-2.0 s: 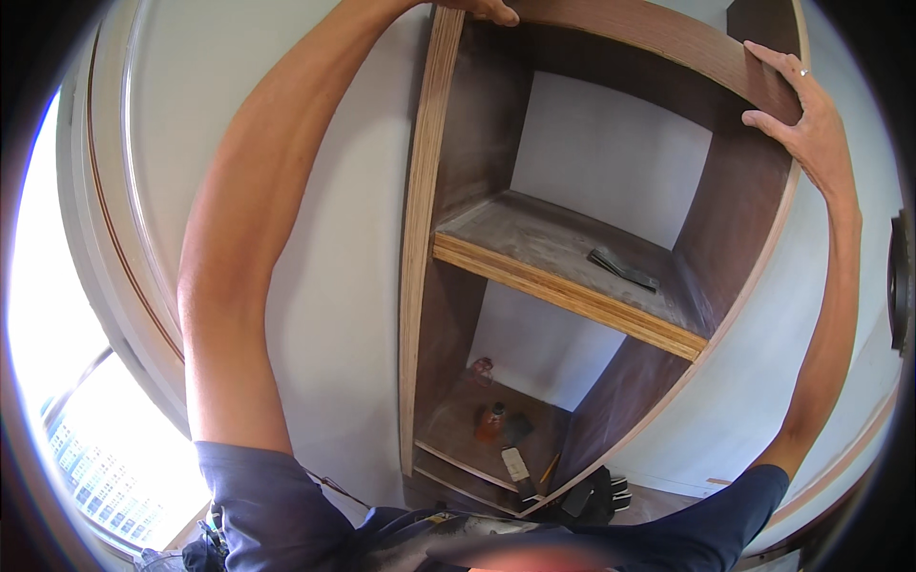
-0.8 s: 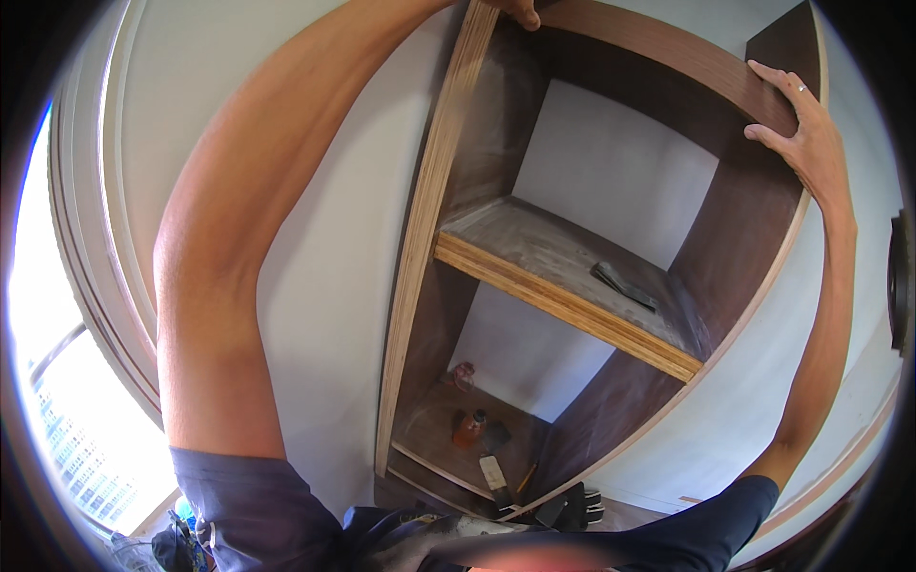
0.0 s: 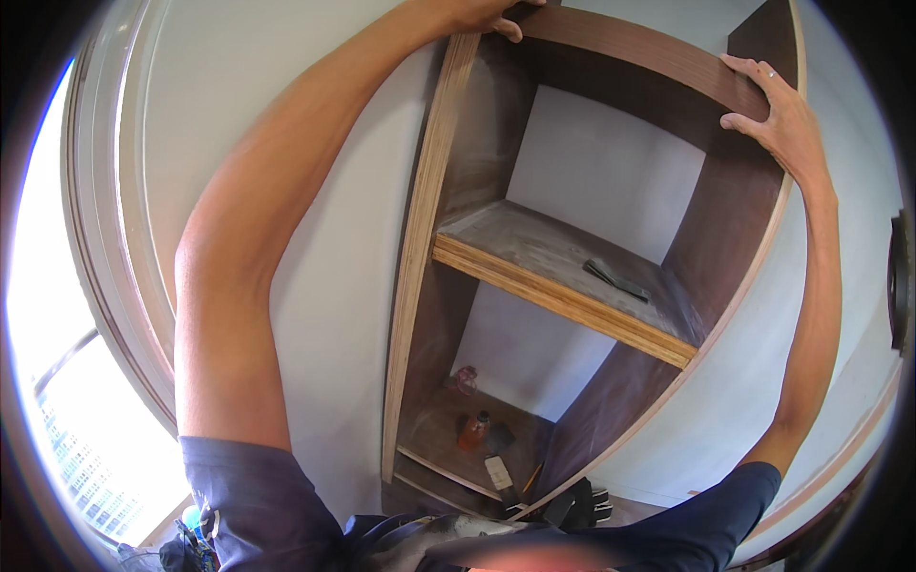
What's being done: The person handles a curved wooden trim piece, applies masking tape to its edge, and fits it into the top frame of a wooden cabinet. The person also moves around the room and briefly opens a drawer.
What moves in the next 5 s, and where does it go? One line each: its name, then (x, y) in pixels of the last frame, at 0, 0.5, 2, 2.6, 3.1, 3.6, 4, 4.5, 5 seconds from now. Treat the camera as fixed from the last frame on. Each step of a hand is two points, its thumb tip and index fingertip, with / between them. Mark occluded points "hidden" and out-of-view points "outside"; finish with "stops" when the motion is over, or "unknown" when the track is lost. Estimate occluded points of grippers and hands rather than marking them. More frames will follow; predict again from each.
curved wooden trim piece: (647, 47) (684, 80) (700, 93) (716, 95) (733, 96) (719, 87) (617, 40) (641, 50) (620, 39)
left hand: (517, 37)/outside (510, 35)/outside (689, 93)/(694, 45) (687, 93)/(694, 46) (683, 95)/(691, 48) (691, 97)/(693, 53) (695, 111)/(710, 60) (557, 79)/(546, 35) (476, 112)/(443, 59)
right hand: (738, 120)/(731, 60) (754, 130)/(754, 68) (761, 108)/(747, 80) (762, 102)/(745, 79) (756, 102)/(743, 78) (788, 83)/(774, 62) (747, 51)/(743, 38) (713, 34)/(715, 16) outside

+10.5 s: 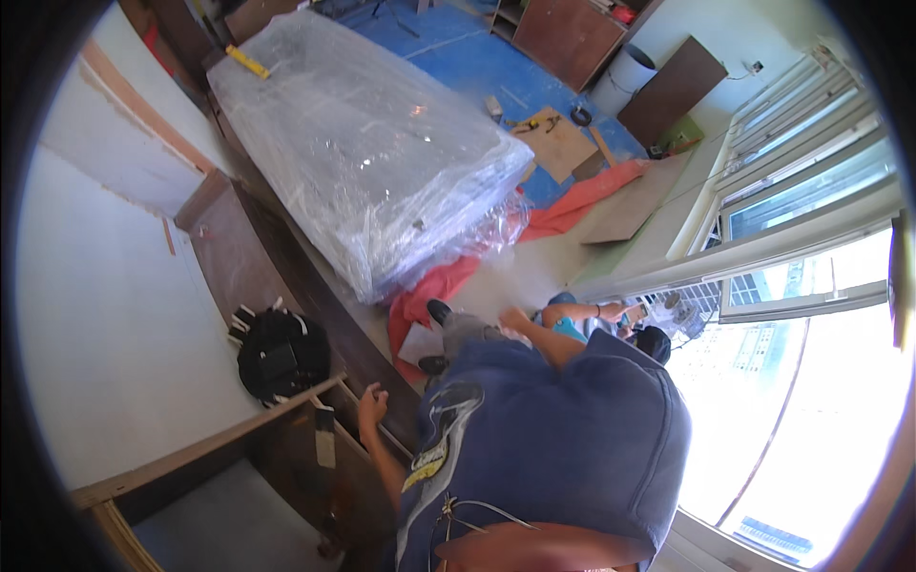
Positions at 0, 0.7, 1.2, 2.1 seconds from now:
left hand: (385, 392)/(377, 383) (400, 353)/(393, 344) (460, 250)/(456, 243) (547, 183)/(546, 182)
right hand: (498, 327)/(502, 328) (496, 285)/(495, 283) (541, 259)/(538, 260) (579, 208)/(575, 210)

